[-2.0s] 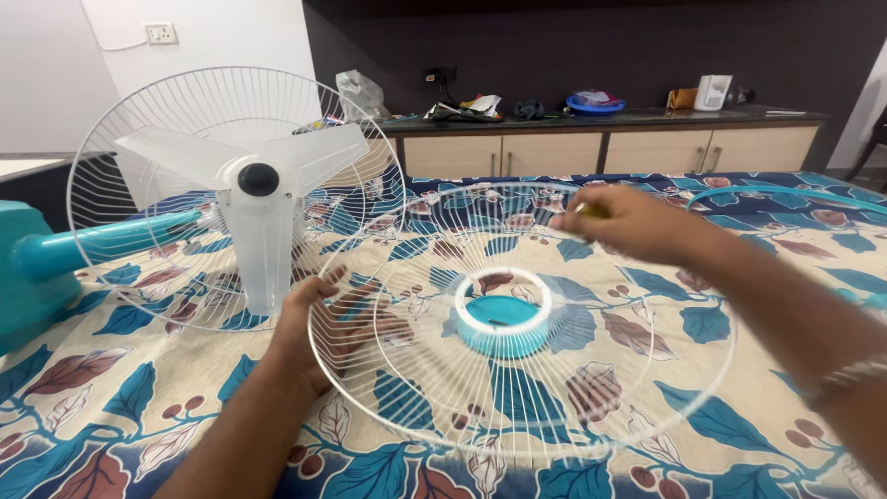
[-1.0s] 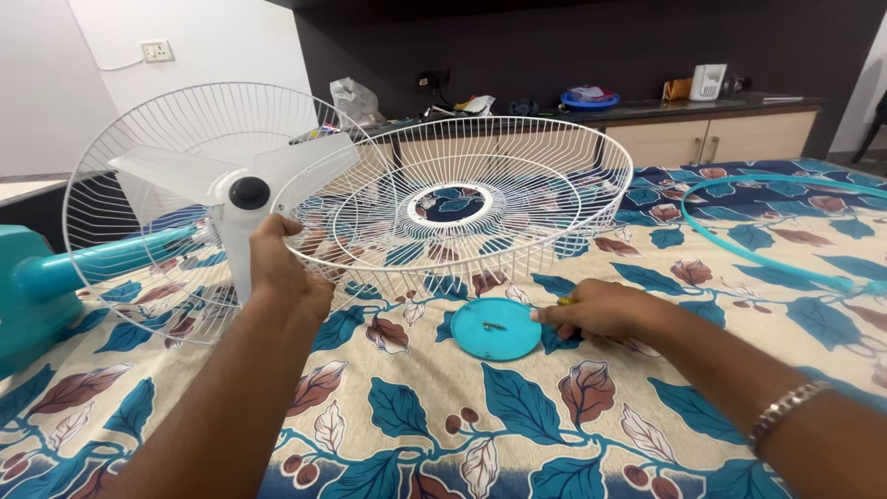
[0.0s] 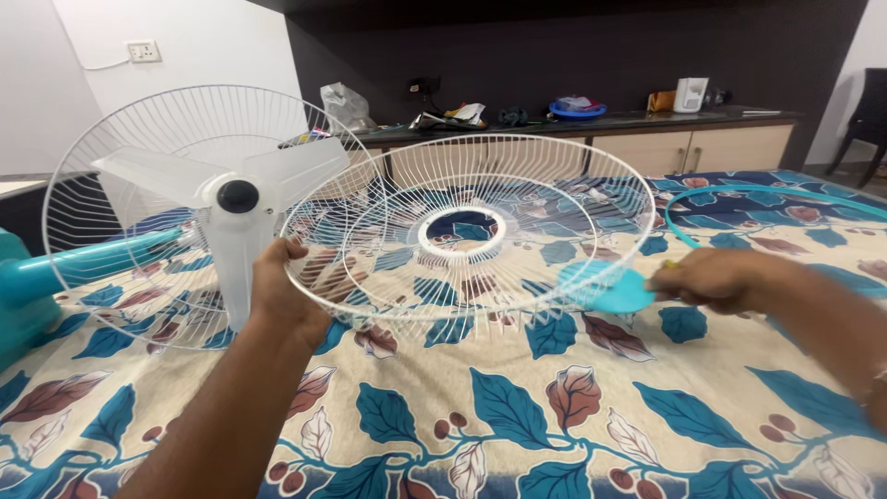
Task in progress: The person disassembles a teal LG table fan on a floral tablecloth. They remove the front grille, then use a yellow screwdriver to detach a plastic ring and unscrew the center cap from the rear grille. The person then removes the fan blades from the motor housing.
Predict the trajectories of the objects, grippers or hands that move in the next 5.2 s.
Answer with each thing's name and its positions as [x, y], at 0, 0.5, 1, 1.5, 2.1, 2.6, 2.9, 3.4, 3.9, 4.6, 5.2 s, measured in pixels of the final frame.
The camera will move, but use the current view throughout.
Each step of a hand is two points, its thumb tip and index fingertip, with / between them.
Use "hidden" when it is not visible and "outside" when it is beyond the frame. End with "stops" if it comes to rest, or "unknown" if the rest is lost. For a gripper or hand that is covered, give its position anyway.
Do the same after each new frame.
white wire front grille: [466, 234] [535, 329] [562, 334] [562, 332] [553, 278] [630, 163] [763, 148] [802, 202] [765, 213] [640, 202] [640, 202]
teal round center cap: [607, 287] [775, 258] [822, 261] [822, 269] [814, 273] stops
yellow screwdriver: [669, 266] hidden hidden hidden [660, 358] [748, 265] [828, 216] [838, 237] [797, 245] [534, 220] [391, 295]
left hand: [300, 249]/[313, 241] [367, 294]/[374, 274] [392, 305]/[394, 286] [391, 302]/[393, 283] [395, 285]/[411, 285] [411, 252]/[419, 248] [415, 244]/[425, 239] [387, 257]/[391, 247] [348, 255]/[355, 247] [210, 243]/[204, 244] [31, 287]/[62, 307]
right hand: [648, 281]/[661, 302] [805, 325]/[821, 339] [832, 326]/[848, 332] [831, 264]/[845, 262] [636, 401]/[609, 349] [734, 273]/[715, 258] [807, 224]/[804, 220] [809, 252]/[810, 246] [771, 263]/[778, 257] [509, 233]/[521, 239] [364, 245]/[374, 264]

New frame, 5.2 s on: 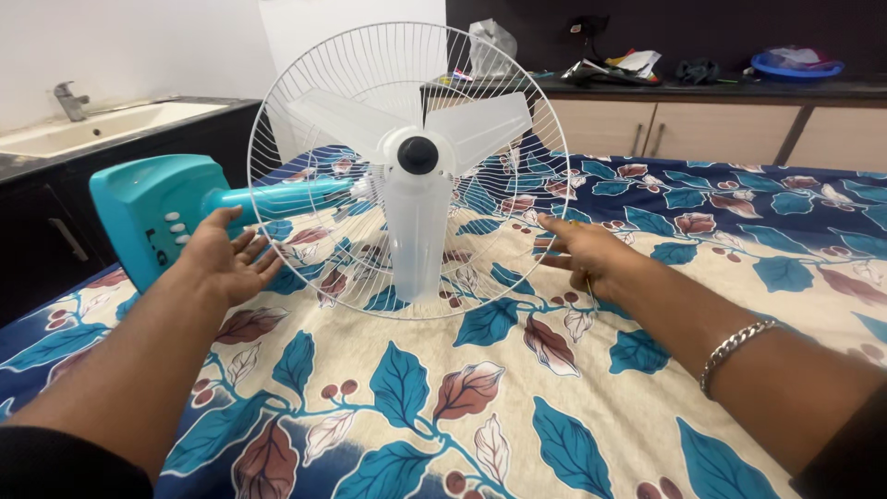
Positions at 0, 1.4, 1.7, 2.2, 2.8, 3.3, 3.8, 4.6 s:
yellow screwdriver: [589, 284] [652, 264] [724, 309] [743, 338] [880, 387] [882, 377] [883, 366] hidden
teal table fan with rear grille: [363, 190] [413, 159] [460, 175] [482, 185] [496, 187] stops
translucent three-blade propeller: [417, 169] [485, 139] [534, 167] [548, 187] [561, 184] [561, 184] [575, 187] [578, 179]
black blade knob: [417, 155] [486, 122] [537, 151] [552, 171] [566, 167] [566, 167] [579, 164] [588, 159]
left hand: [238, 210]/[255, 232] [280, 156]/[330, 161] [340, 171]/[387, 181] [365, 176]/[400, 197] [355, 188]/[346, 206] [556, 188]/[552, 142] [594, 184]/[563, 156] [606, 173]/[567, 157]
right hand: [540, 215]/[539, 237] [626, 231]/[628, 207] [689, 280]/[693, 258] [694, 301]/[707, 282] [831, 312]/[812, 292] [836, 327]/[840, 307] [637, 131]/[643, 98] [641, 141]/[659, 110]

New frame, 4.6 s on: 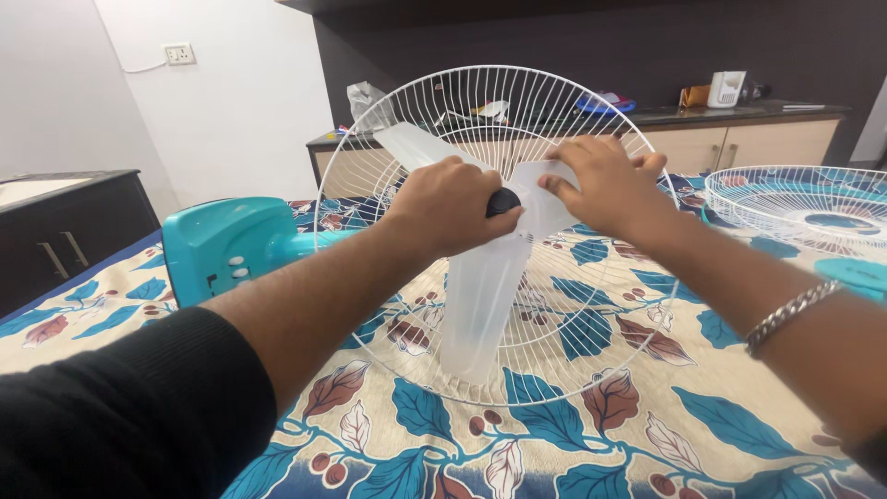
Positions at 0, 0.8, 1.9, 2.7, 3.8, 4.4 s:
left hand: [520, 217]/[483, 205] [525, 205]/[468, 214] [417, 206]/[463, 143] [460, 287]/[414, 219] [533, 378]/[526, 355] [473, 296]/[458, 304]
right hand: [543, 183]/[552, 155] [557, 198]/[558, 216] [483, 185]/[478, 162] [489, 222]/[509, 201] stops

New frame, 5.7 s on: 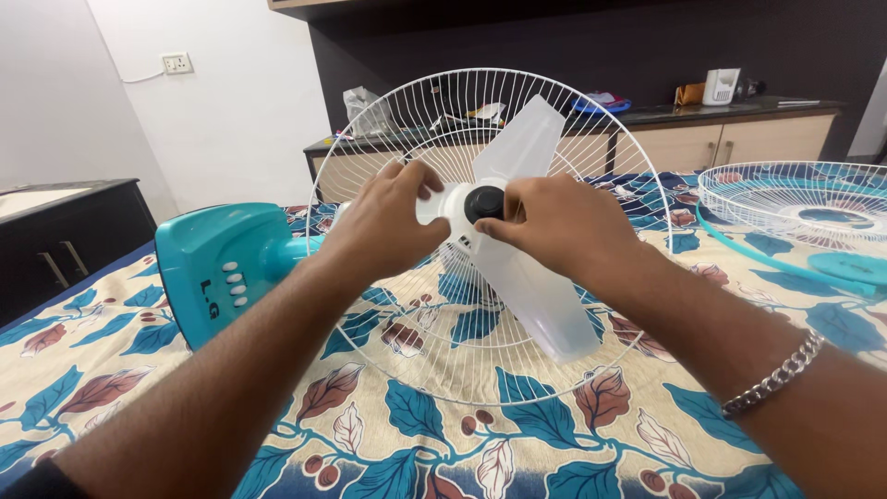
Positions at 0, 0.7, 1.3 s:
left hand: [442, 234]/[433, 192] [433, 266]/[445, 180] [443, 270]/[446, 183]
right hand: [488, 237]/[523, 221] [473, 238]/[490, 188] [465, 226]/[504, 186]

